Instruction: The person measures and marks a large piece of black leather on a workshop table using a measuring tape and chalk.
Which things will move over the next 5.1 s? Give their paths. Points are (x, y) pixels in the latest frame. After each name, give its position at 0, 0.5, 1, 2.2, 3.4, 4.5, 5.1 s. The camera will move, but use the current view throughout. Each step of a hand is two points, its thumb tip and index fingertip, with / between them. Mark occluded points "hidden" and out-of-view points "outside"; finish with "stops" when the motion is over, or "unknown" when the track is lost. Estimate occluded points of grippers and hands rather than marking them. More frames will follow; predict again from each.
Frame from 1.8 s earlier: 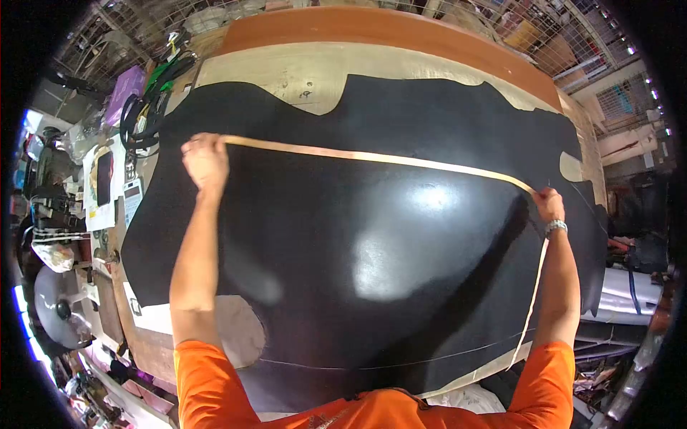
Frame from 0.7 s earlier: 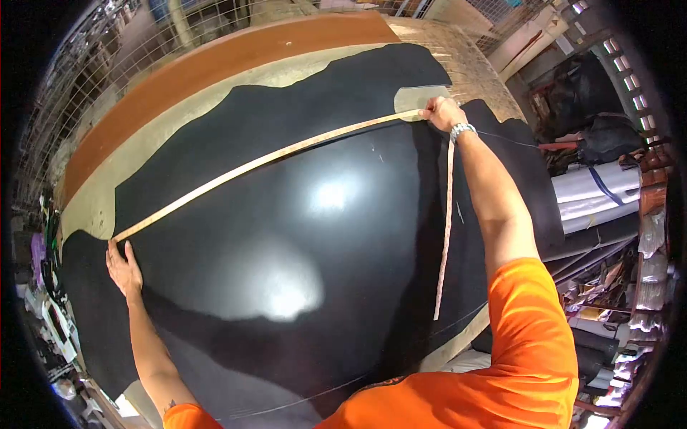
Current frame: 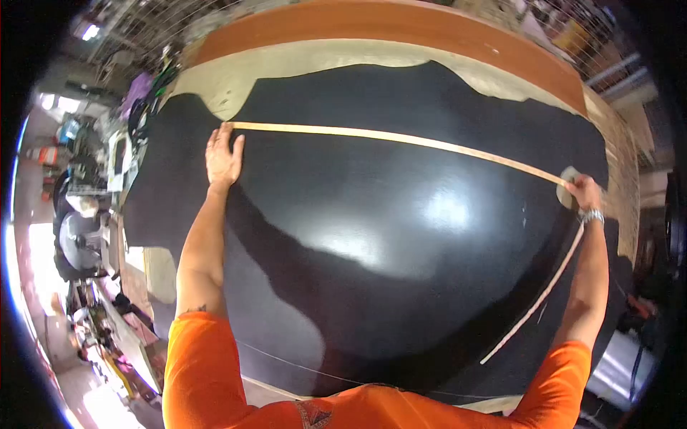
yellow and pink measuring tape: (470, 152) (450, 144) (459, 143) (288, 119) (273, 121) (308, 120) (400, 128)
left hand: (240, 137)/(229, 123) (238, 140)/(226, 126) (228, 138)/(218, 134) (163, 136)/(156, 133) (158, 135)/(149, 135) (170, 130)/(156, 133) (347, 145)/(330, 119)
right hand: (566, 186)/(575, 185) (570, 178)/(578, 176) (564, 174)/(571, 165) (539, 157)/(551, 162) (525, 158)/(539, 161) (526, 158)/(535, 158) (513, 158)/(525, 154)

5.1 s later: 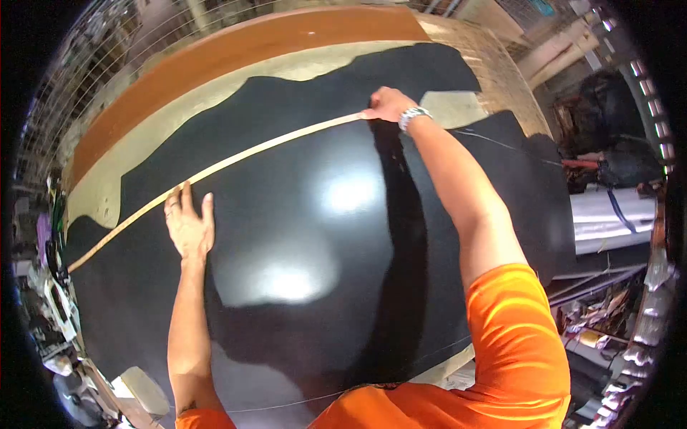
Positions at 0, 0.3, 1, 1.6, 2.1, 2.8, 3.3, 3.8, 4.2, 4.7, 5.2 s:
yellow and pink measuring tape: (242, 156) (279, 140) (284, 140) (223, 165) (239, 157) (158, 203) (136, 211) (135, 213) (139, 211) (160, 200) (180, 188)
small white marking chalk: hidden hidden (480, 94) (463, 135) (415, 172) (217, 258) (110, 229) (115, 225) (126, 219) (169, 179) (211, 165)
left hand: (206, 196)/(183, 182) (206, 195)/(184, 180) (206, 197)/(188, 179) (207, 197)/(182, 186) (214, 192)/(191, 184) (202, 203)/(173, 193) (209, 196)/(180, 191) stops
right hand: (362, 118)/(374, 108) (402, 108)/(412, 103) (483, 91)/(480, 96) (471, 135)/(462, 139) (421, 175)/(418, 171) (219, 263)/(222, 257) (109, 229)/(109, 225) (115, 223)/(114, 222) (126, 216)/(126, 216) (170, 178)/(170, 177) (214, 162)/(213, 163)

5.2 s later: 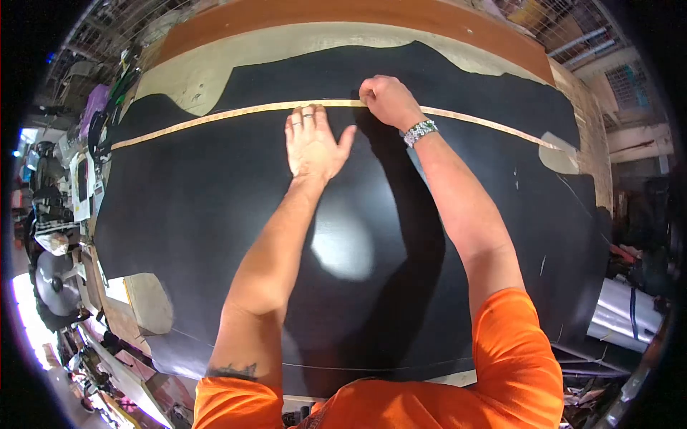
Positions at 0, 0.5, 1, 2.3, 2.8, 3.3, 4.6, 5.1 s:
yellow and pink measuring tape: (322, 103) (377, 103) (409, 107) (373, 175) (375, 414) outside (587, 324) (497, 107)
small white marking chalk: (363, 98) (448, 109) (518, 129) (423, 420) outside hidden hidden hidden
left hand: (351, 128)/(317, 104) (353, 127)/(321, 104) (348, 127)/(320, 104) (346, 179)/(337, 165) outside/(341, 427) outside (420, 348)/(413, 345) (260, 110)/(252, 114)
right hand: (369, 97)/(366, 98) (454, 112)/(452, 110) (522, 129)/(520, 128) (425, 423)/(428, 417) outside outside (636, 297)/(639, 302) (572, 125)/(581, 132)

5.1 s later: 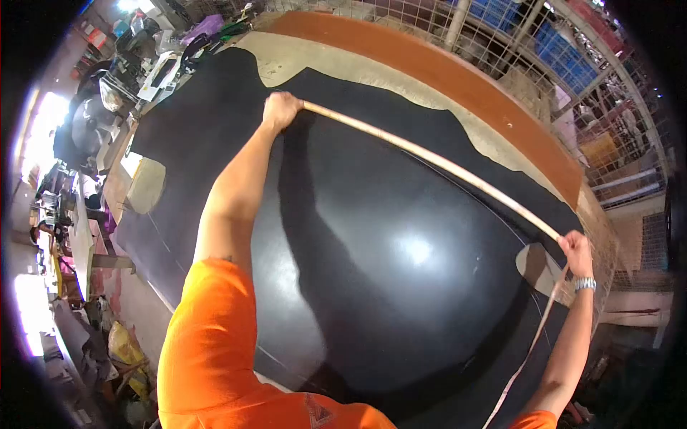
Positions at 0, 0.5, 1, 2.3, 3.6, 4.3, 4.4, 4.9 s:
yellow and pink measuring tape: (478, 182) (451, 150) (516, 186) (476, 167) (514, 194) (493, 278) (440, 365) (319, 422)
left hand: (301, 104)/(295, 104) (330, 93)/(316, 83) (320, 91)/(308, 80) (338, 102)/(323, 93) (317, 88)/(302, 78) (302, 158)/(293, 157) (279, 201)/(269, 201) (213, 349)/(208, 349)
right hand: (561, 238)/(569, 248) (534, 200)/(544, 209) (575, 238)/(576, 242) (587, 266)/(586, 266) (583, 262)/(586, 267) (548, 393)/(545, 400) outside outside

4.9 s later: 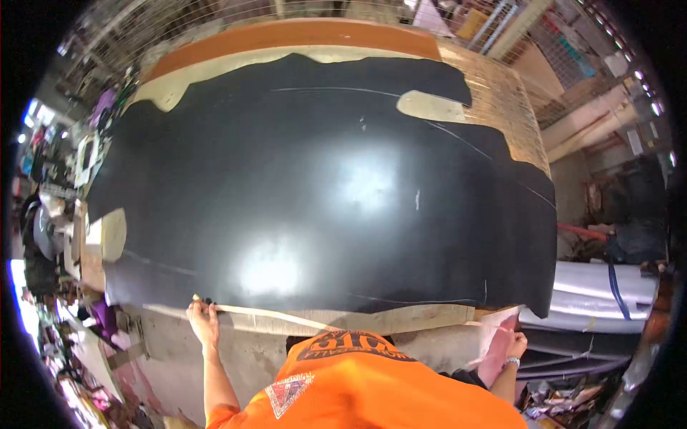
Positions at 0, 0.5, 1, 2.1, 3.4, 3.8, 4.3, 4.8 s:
yellow and pink measuring tape: (333, 327) (338, 331) (262, 332) (199, 357) (208, 350) (195, 319) (195, 270) (202, 268)
left hand: (211, 308)/(207, 310) (272, 359)/(260, 365) (217, 355)/(210, 357) (184, 353)/(189, 350) (124, 285)/(121, 289) (125, 278)/(127, 281) (127, 234)/(126, 237) (124, 235)/(122, 236)
right hand: (511, 332)/(512, 341) (489, 331)/(490, 334) (410, 375)/(411, 380) (207, 357)/(214, 362) (291, 390)/(300, 395) (327, 357)/(338, 363) (351, 317)/(364, 325) (353, 297)/(360, 303)

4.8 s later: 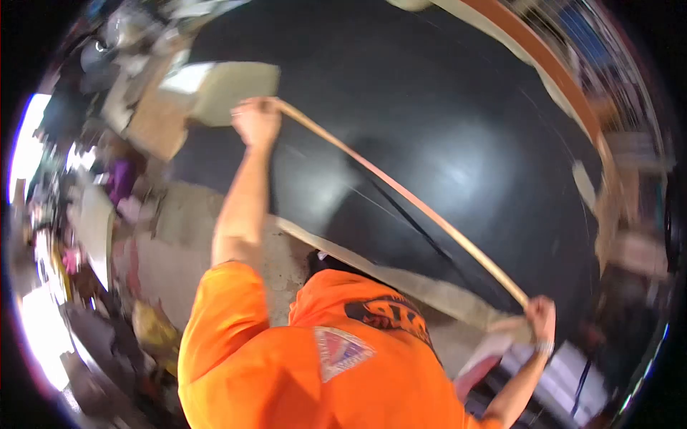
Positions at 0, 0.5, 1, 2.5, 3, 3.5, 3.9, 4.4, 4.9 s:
yellow and pink measuring tape: (445, 226) (503, 279) (502, 281) (415, 249) (449, 241) (449, 262) (465, 273) (425, 246) (425, 284)
left hand: (271, 102)/(262, 101) (272, 98)/(259, 96) (269, 91)/(257, 91) (255, 148)/(236, 139) (247, 131)/(231, 122) (265, 137)/(251, 133) (258, 131)/(239, 123) (282, 145)/(279, 139) (428, 250)/(440, 247)
right hand: (527, 304)/(531, 311) (544, 323)/(545, 326) (547, 329)/(549, 329) (545, 328)/(550, 329) (552, 318)/(555, 324) (536, 342)/(538, 345) (533, 354)/(535, 358) (507, 372)/(509, 376) (416, 301)/(414, 296)

